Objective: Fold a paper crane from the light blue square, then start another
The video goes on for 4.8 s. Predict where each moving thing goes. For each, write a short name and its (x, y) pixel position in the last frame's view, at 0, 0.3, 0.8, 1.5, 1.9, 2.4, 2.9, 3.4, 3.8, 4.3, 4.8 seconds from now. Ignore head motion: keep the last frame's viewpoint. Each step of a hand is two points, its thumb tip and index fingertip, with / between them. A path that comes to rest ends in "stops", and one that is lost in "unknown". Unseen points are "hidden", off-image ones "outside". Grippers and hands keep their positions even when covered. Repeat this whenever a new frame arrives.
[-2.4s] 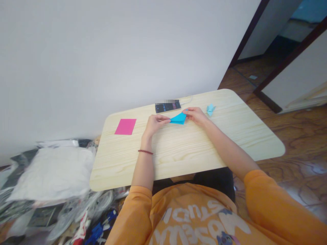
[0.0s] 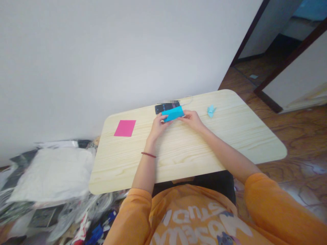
right hand: (177, 119)/(176, 117) (177, 120)/(175, 119) (180, 122)/(175, 122) (177, 119)/(175, 118) (177, 121)/(175, 121) (178, 119)/(178, 110) (177, 117)/(180, 114) stops

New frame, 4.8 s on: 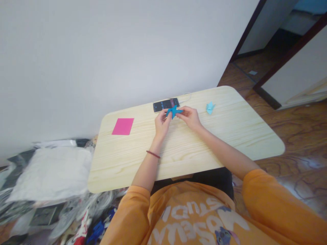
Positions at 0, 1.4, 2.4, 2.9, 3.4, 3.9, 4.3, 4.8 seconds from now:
bright blue origami paper: (174, 112) (175, 114) (172, 116) (172, 117) (170, 117) (171, 117) (175, 114) (176, 116)

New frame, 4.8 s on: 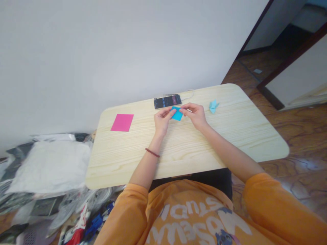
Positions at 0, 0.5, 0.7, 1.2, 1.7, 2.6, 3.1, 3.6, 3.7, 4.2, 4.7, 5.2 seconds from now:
bright blue origami paper: (177, 114) (177, 114) (176, 115) (176, 115) (174, 114) (172, 111) (175, 109) stops
left hand: (176, 110)/(173, 108) (175, 109)/(173, 108) (174, 109)/(172, 108) (173, 108)/(171, 108) (170, 107)/(169, 108) (175, 109)/(170, 105) (162, 105)/(158, 103) (175, 111)/(169, 105) (175, 110)/(170, 105) (175, 111)/(171, 109) (171, 113)/(165, 104) (173, 109)/(172, 108)

